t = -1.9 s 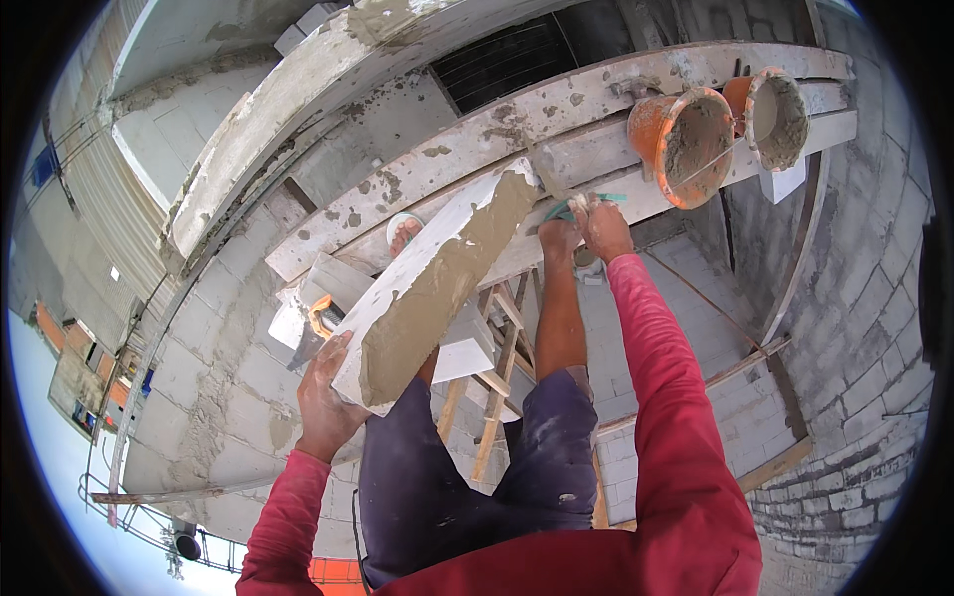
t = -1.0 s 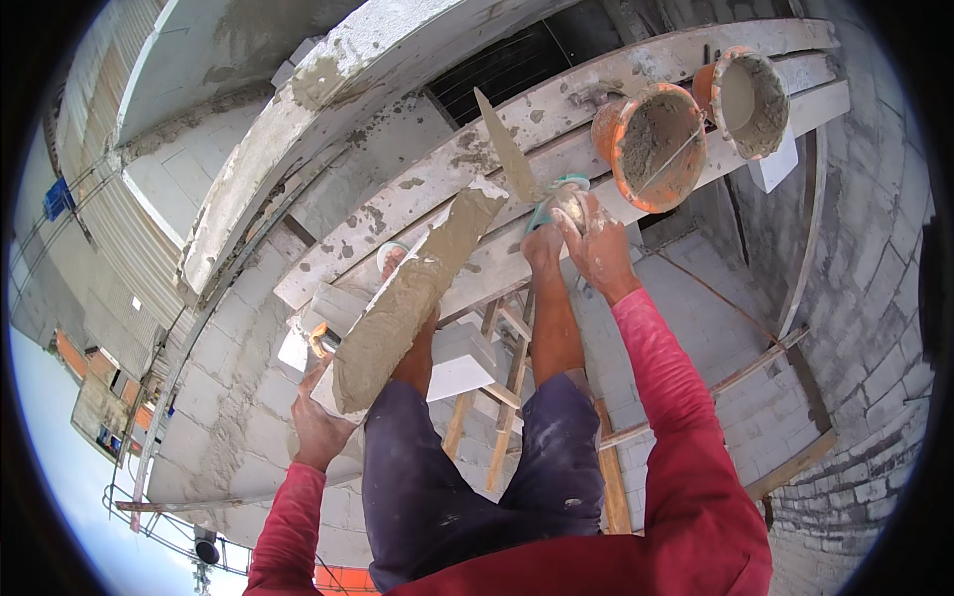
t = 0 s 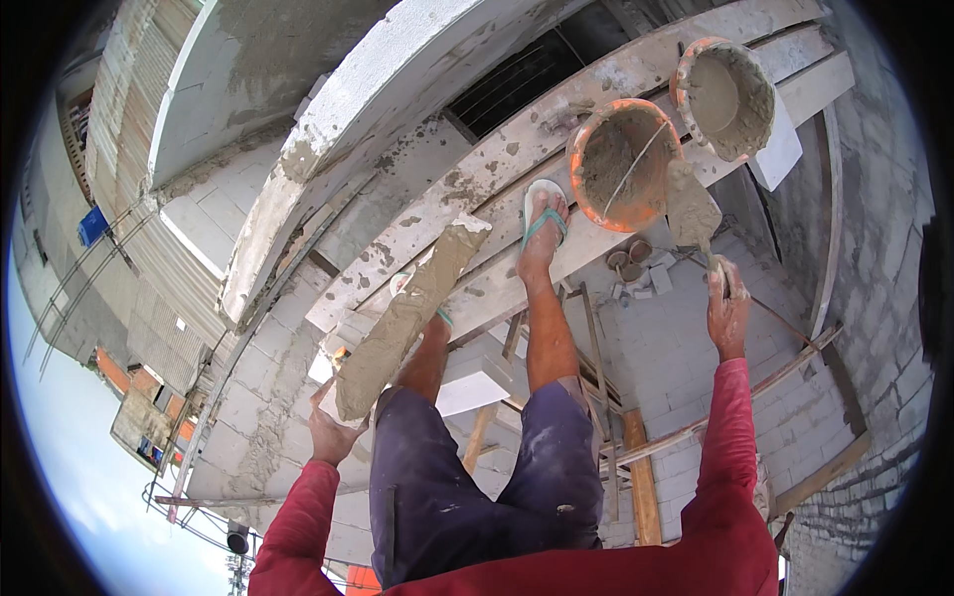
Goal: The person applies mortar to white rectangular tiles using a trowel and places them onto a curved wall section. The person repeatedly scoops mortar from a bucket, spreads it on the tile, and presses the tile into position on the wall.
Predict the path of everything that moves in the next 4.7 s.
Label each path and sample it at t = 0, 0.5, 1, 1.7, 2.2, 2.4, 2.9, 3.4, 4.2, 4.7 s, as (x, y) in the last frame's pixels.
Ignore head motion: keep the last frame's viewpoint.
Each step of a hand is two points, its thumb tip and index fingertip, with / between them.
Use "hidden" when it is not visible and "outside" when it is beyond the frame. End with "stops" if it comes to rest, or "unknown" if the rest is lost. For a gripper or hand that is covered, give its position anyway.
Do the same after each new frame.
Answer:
white rectangular block: (405, 317) (399, 324) (400, 318) (415, 315) (408, 329) (397, 349) (406, 373) (402, 359) (383, 363) (378, 358)
pointed trowel: (698, 226) (494, 278) (522, 323) (732, 123) (714, 221) (507, 271) (278, 329) (281, 309) (278, 332) (283, 292)
left hand: (370, 417)/(331, 382) (373, 411)/(332, 379) (381, 408)/(341, 377) (419, 403)/(362, 373) (426, 410)/(373, 374) (430, 419)/(382, 385) (441, 412)/(403, 387) (432, 409)/(398, 385) (426, 422)/(382, 391) (423, 420)/(374, 394)
right hand: (708, 271)/(711, 257) (495, 325)/(513, 305) (524, 372)/(539, 352) (743, 149)/(741, 141) (717, 272)/(729, 259) (532, 326)/(546, 303) (292, 340)/(298, 332) (286, 314)/(299, 315) (283, 341)/(291, 326) (297, 321)/(304, 303)

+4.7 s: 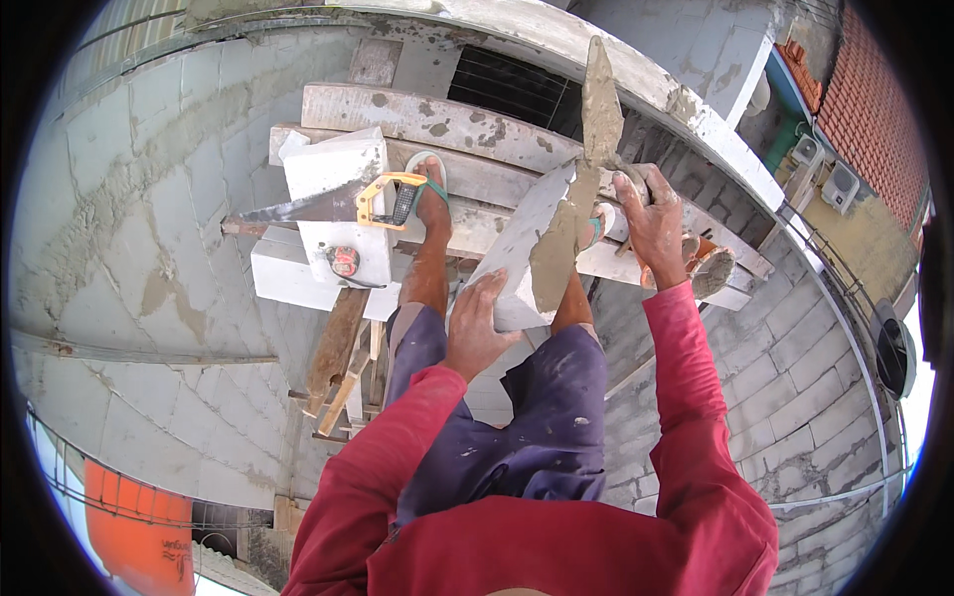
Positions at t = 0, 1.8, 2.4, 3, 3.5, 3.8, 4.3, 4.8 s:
white rectangular block: (537, 246) (560, 285) (625, 266) (633, 271) (640, 298) (627, 285) (618, 282) (650, 255)
pointed trowel: (602, 131) (599, 224) (705, 249) (741, 298) (718, 293) (706, 323) (708, 352) (701, 320)
left hand: (515, 329)/(504, 276) (527, 501)/(401, 414) (499, 366)/(457, 311) (444, 256)/(439, 242) (503, 353)/(464, 318) (493, 253)/(469, 250) (524, 190)/(513, 196) (587, 265)/(595, 227)
right hand: (616, 180)/(624, 174) (597, 250)/(573, 237) (697, 282)/(678, 259) (714, 345)/(718, 321) (709, 327)/(687, 307) (691, 349)/(681, 337) (671, 361)/(681, 366) (663, 310)/(667, 326)

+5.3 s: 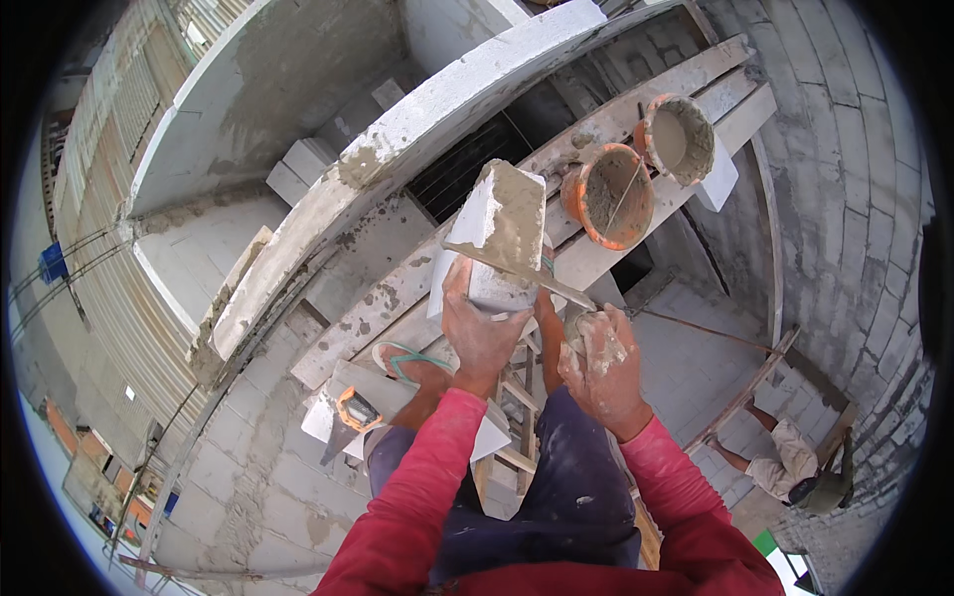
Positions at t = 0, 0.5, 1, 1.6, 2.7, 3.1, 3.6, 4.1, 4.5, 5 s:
white rectangular block: (492, 238) (504, 241) (507, 258) (480, 286) (490, 290) (499, 281) (495, 284) (471, 279) (462, 309) (253, 434)
pointed trowel: (537, 279) (513, 318) (610, 179) (670, 154) (571, 256) (566, 343) (691, 154) (660, 165) stops
left hand: (528, 299)/(467, 253) (533, 317)/(479, 264) (516, 317)/(469, 281) (505, 341)/(449, 308) (501, 344)/(451, 299) (508, 338)/(455, 294) (506, 337)/(452, 308) (534, 326)/(478, 295) (495, 319)/(470, 283) (292, 462)/(270, 441)
right hand: (566, 347)/(581, 326) (568, 350)/(567, 329) (618, 248)/(628, 230) (670, 165)/(672, 172) (597, 334)/(605, 311) (578, 364)/(588, 347) (695, 179)/(701, 173) (530, 335)/(484, 320) (566, 324)/(505, 282) (309, 489)/(197, 416)

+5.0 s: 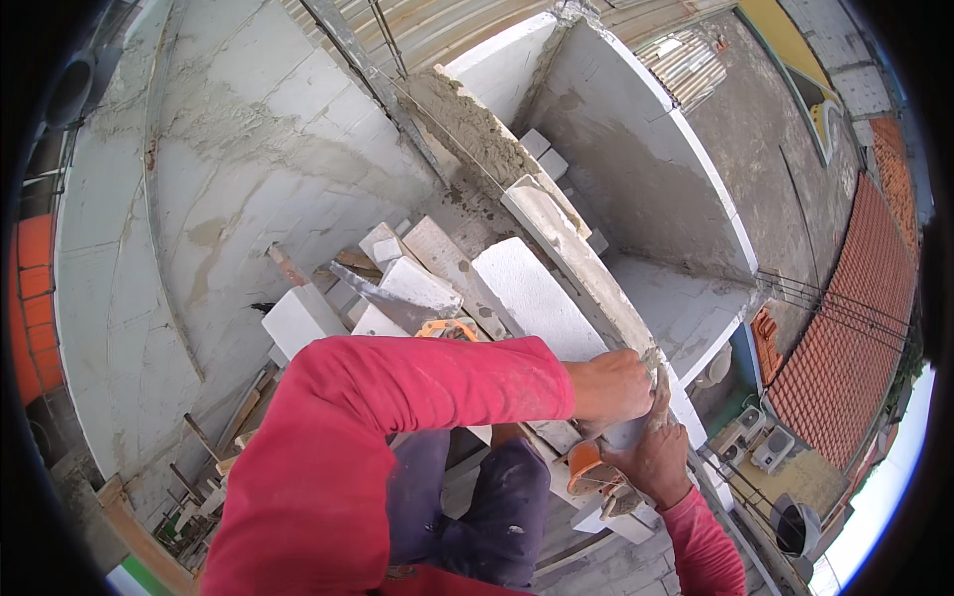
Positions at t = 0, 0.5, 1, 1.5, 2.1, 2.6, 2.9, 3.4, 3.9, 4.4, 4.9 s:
white rectangular block: (555, 328) (536, 116) (501, 100) (489, 104) (474, 113) (468, 120) (463, 125) stops
left hand: (589, 414)/(609, 398) (416, 174)/(431, 176) (447, 141)/(477, 137) (459, 127)/(490, 119) (454, 127)/(473, 121) (452, 131)/(462, 131) (449, 133)/(460, 134) (449, 136)/(457, 136) (453, 136)/(461, 135) (453, 133)/(454, 130) unknown
right hand: (602, 450)/(667, 369) (570, 127)/(601, 82) (504, 90)/(528, 59) (490, 100)/(514, 71) (472, 106)/(495, 79) (463, 112)/(492, 87) (456, 117)/(487, 96) (454, 119)/(483, 103) stops

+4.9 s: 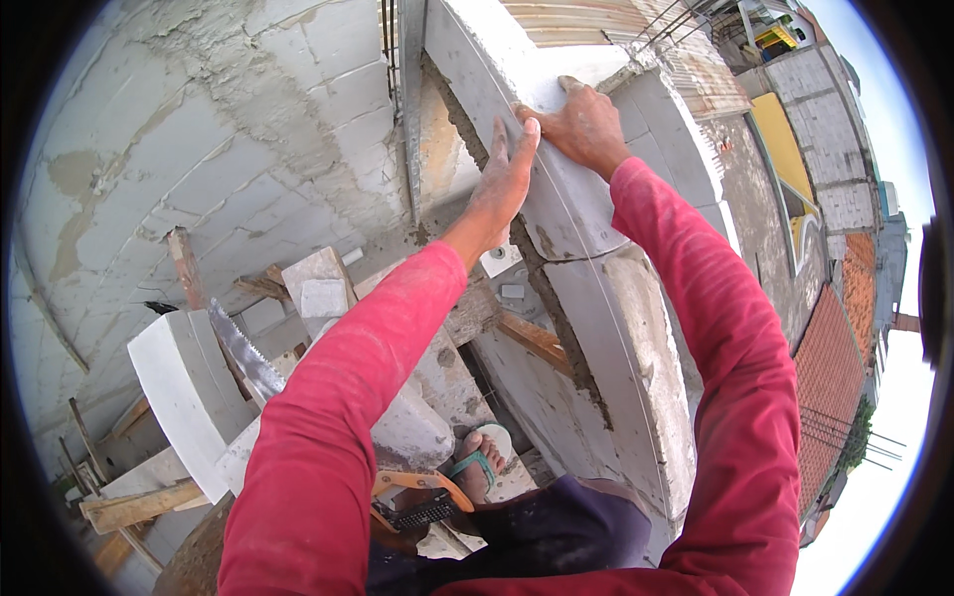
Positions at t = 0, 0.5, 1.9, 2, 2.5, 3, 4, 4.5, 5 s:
white rectangular block: (526, 127) (529, 127) (539, 134) (537, 134) (536, 136) (533, 136) (520, 116) (516, 105) (515, 110)
right hand: (514, 113)/(562, 98) (513, 117)/(561, 95) (520, 104)/(560, 84) (519, 104)/(559, 84) (519, 103)/(562, 85) (548, 85)/(555, 106) (544, 98)/(550, 110) (525, 110)/(545, 123) (523, 112)/(544, 123)

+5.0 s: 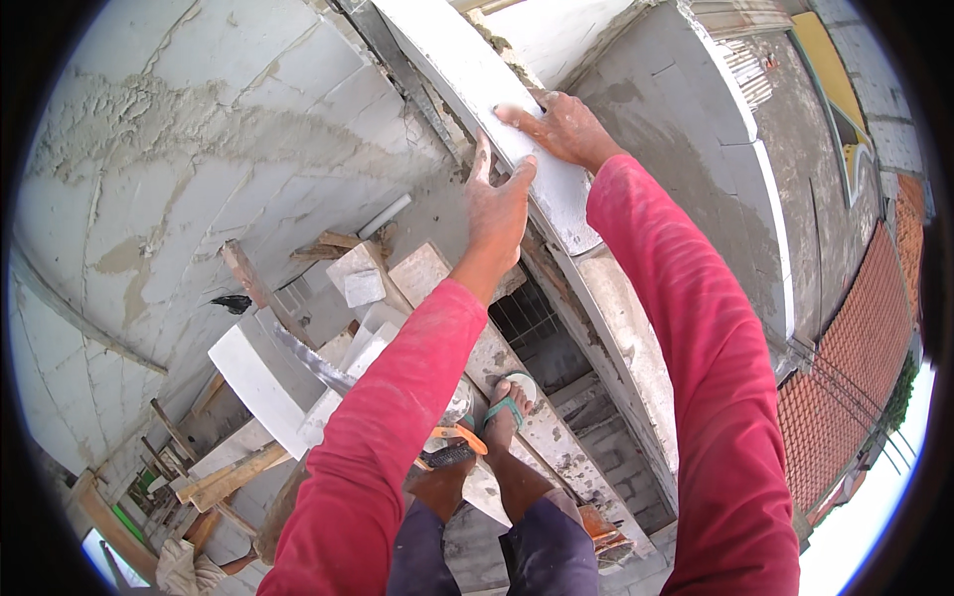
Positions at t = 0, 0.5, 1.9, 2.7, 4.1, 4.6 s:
white rectangular block: (492, 112) (512, 124) (505, 127) (510, 132) (521, 129) (521, 143)
left hand: (533, 162)/(484, 141) (531, 160)/(485, 139) (366, 30)/(363, 3) (359, 4)/(339, 8) (362, 1)/outside (494, 104)/(430, 73)
right hand: (497, 116)/(532, 106) (497, 114)/(529, 100) (487, 105)/(521, 59) (438, 68)/(455, 10) outside (450, 36)/(449, 12)

